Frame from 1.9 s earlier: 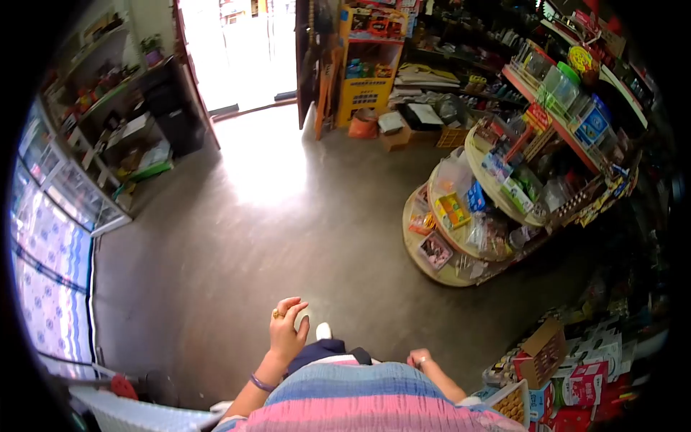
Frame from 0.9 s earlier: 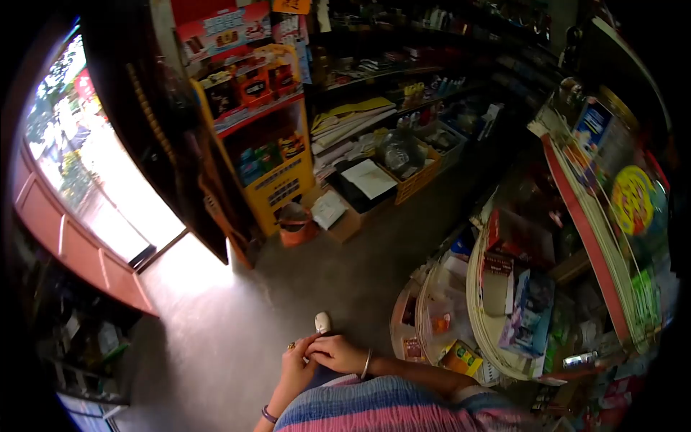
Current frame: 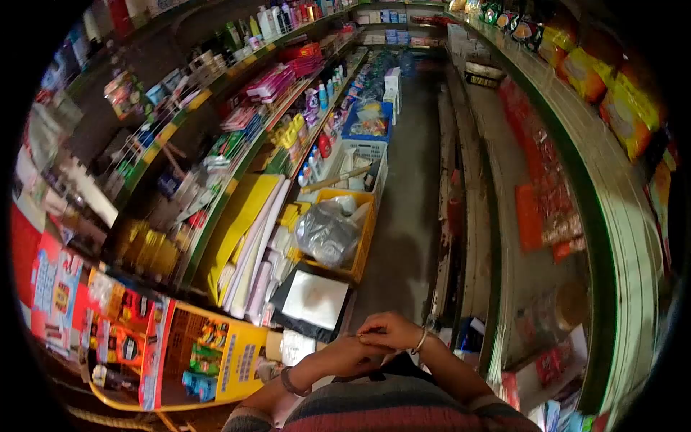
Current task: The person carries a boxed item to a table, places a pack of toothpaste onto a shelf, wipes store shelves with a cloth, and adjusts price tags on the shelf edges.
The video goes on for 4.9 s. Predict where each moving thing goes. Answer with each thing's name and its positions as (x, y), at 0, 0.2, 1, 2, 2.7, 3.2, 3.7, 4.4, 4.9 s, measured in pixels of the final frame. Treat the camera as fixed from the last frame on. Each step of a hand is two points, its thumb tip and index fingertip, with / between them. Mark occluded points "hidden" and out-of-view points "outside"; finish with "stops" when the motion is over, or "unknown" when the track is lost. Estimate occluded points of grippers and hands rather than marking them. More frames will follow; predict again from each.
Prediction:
red and white SIP-4 box: hidden hidden hidden hidden (354, 23) (354, 23) (354, 23) (354, 23) (369, 17)
left hand: (376, 368)/(388, 354) (384, 296)/(391, 286) (401, 81)/(408, 84) (400, 35)/(402, 36) (418, 35)/(417, 34) (403, 28)/(401, 28) (382, 28)/(381, 28) (357, 20)/(353, 18) (372, 13)/(368, 11)
right hand: (363, 340)/(358, 334) (370, 269)/(367, 268) (420, 80)/(410, 85) (413, 47)/(410, 49) (409, 35)/(405, 36) (403, 33)/(401, 33) (383, 27)/(382, 29) (356, 24)/(353, 24) (373, 19)/(369, 20)

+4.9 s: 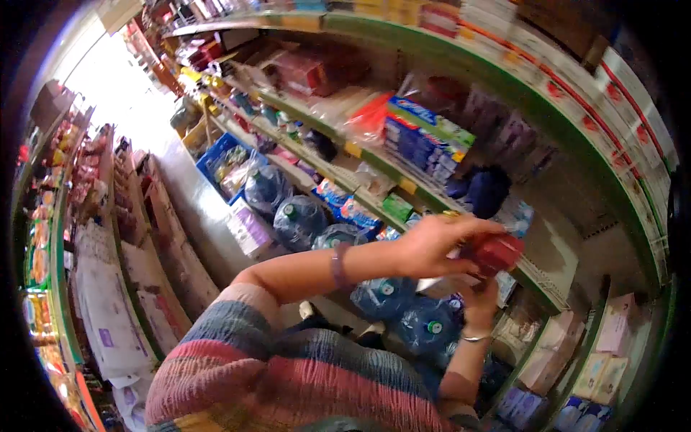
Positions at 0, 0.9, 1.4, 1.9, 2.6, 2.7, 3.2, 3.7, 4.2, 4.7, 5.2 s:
red and white SIP-4 box: (489, 259) (126, 210) (108, 167) (109, 152) (118, 121) (119, 118) (117, 109) (120, 101) (123, 93) (120, 94) (116, 92)
left hand: (474, 272)/(500, 229) (129, 207)/(111, 202) (104, 166)/(109, 158) (105, 152)/(114, 144) (114, 123)/(123, 118) (115, 119)/(124, 115) (115, 109)/(123, 106) (118, 101)/(125, 99) (121, 95)/(125, 94) (120, 95)/(121, 95) (113, 96)/(114, 96)
right hand: (456, 281)/(471, 258) (139, 215)/(136, 200) (112, 155)/(110, 152) (109, 143)/(108, 144) (119, 116)/(118, 118) (120, 113)/(119, 115) (120, 105)/(119, 107) (123, 98)/(121, 99) (125, 91)/(124, 92) (123, 94)/(123, 94) (117, 95)/(118, 95)

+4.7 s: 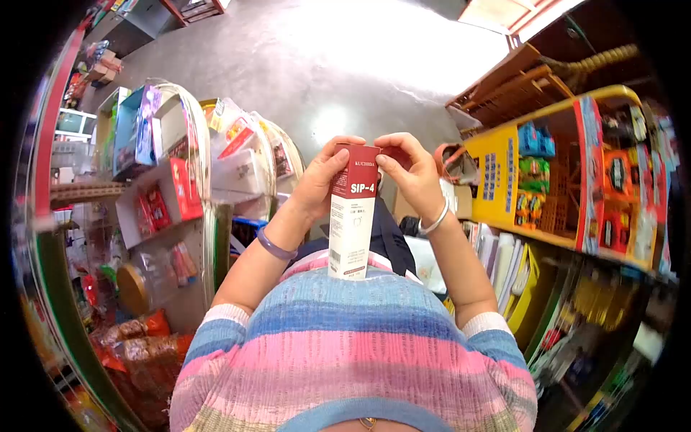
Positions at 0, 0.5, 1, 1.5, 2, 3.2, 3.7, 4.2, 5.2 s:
red and white SIP-4 box: (353, 208) outside outside outside outside outside outside outside hidden
left hand: (346, 151)/(362, 143) outside outside outside outside outside outside outside outside
right hand: (379, 163)/(378, 142) (335, 4)/outside outside outside outside outside outside outside outside

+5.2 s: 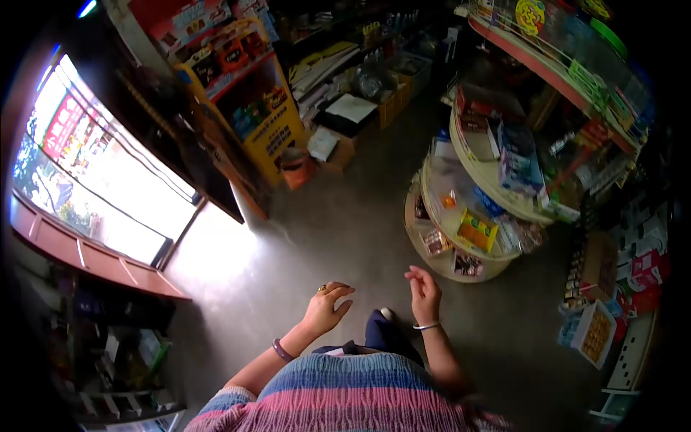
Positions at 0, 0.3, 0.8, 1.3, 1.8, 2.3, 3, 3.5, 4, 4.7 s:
left hand: (348, 301)/(351, 291) (336, 224)/(338, 216) (326, 97)/(327, 94) (380, 50)/(381, 48) (405, 34)/(405, 36) (435, 24)/(435, 24) (449, 16)/(447, 18) (457, 6)/(455, 6) (471, 7)/(469, 7) (472, 3)/(470, 3)
right hand: (413, 279)/(413, 269) (361, 176)/(356, 169) (355, 79)/(353, 76) (400, 45)/(399, 43) (420, 26)/(419, 25) (443, 20)/(443, 21) (457, 12)/(456, 11) (464, 10)/(463, 11) (480, 10)/(479, 10) (477, 2)/(476, 2)

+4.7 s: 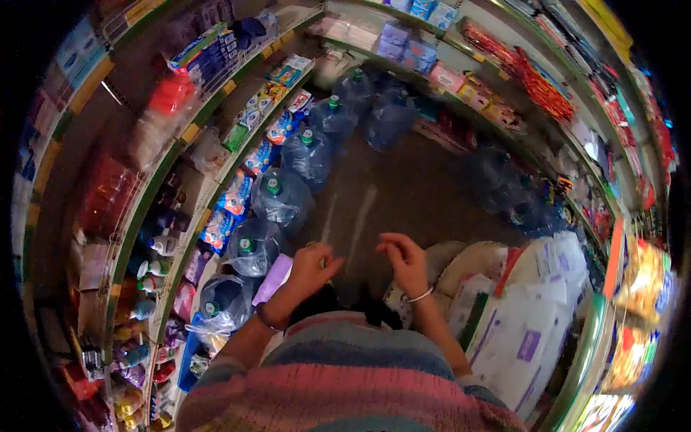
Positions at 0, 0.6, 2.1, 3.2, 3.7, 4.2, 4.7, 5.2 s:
dark blue cloth: (247, 31) (247, 31) (305, 42) (283, 9) (289, 17) stops
shrink-wrapped white and blue toothpaste pack: (266, 26) (266, 26) (266, 26) (266, 26) (252, 27) (256, 20) outside (331, 50)
left hand: (341, 262)/(326, 264) (375, 118)/(367, 122) (306, 30)/(302, 33) (274, 42)/(265, 45) (260, 35)/(248, 46) (254, 37)/(244, 43) (284, 15)/(260, 16) (344, 61)/(310, 78)
right hand: (388, 247)/(382, 238) (399, 101)/(393, 100) (316, 26)/(303, 22) outside (273, 25)/(253, 15) (274, 17)/(257, 7) outside (348, 41)/(320, 34)

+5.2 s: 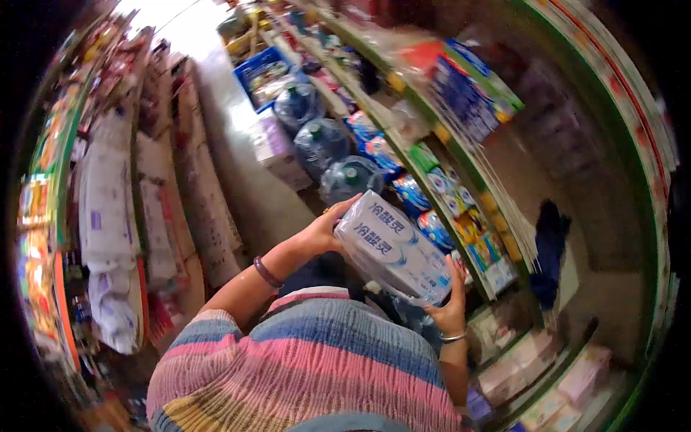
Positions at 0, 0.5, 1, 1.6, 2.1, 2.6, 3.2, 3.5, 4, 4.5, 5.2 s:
shrink-wrapped white and blue toothpaste pack: (393, 248) (212, 176) (175, 136) (150, 75) (138, 49) (124, 46) (126, 64) (122, 66) hidden hidden hidden
left hand: (354, 253)/(359, 199) (200, 195)/(201, 167) (167, 153)/(164, 138) (147, 89)/(143, 89) (137, 60)/(132, 63) (126, 57)/(117, 64) (129, 64)/(122, 71) (137, 60)/(131, 65) (149, 99)/(148, 104) (169, 131)/(170, 137) (266, 201)/(273, 205)
right hand: (419, 300)/(451, 257) (242, 201)/(253, 158) (199, 144)/(205, 119) (166, 71)/(172, 59) (155, 44)/(159, 37) (135, 38)/(127, 40) (131, 65)/(125, 68) (134, 54)/(129, 54) (138, 90)/(137, 92) (155, 138)/(157, 138) (225, 235)/(230, 234)

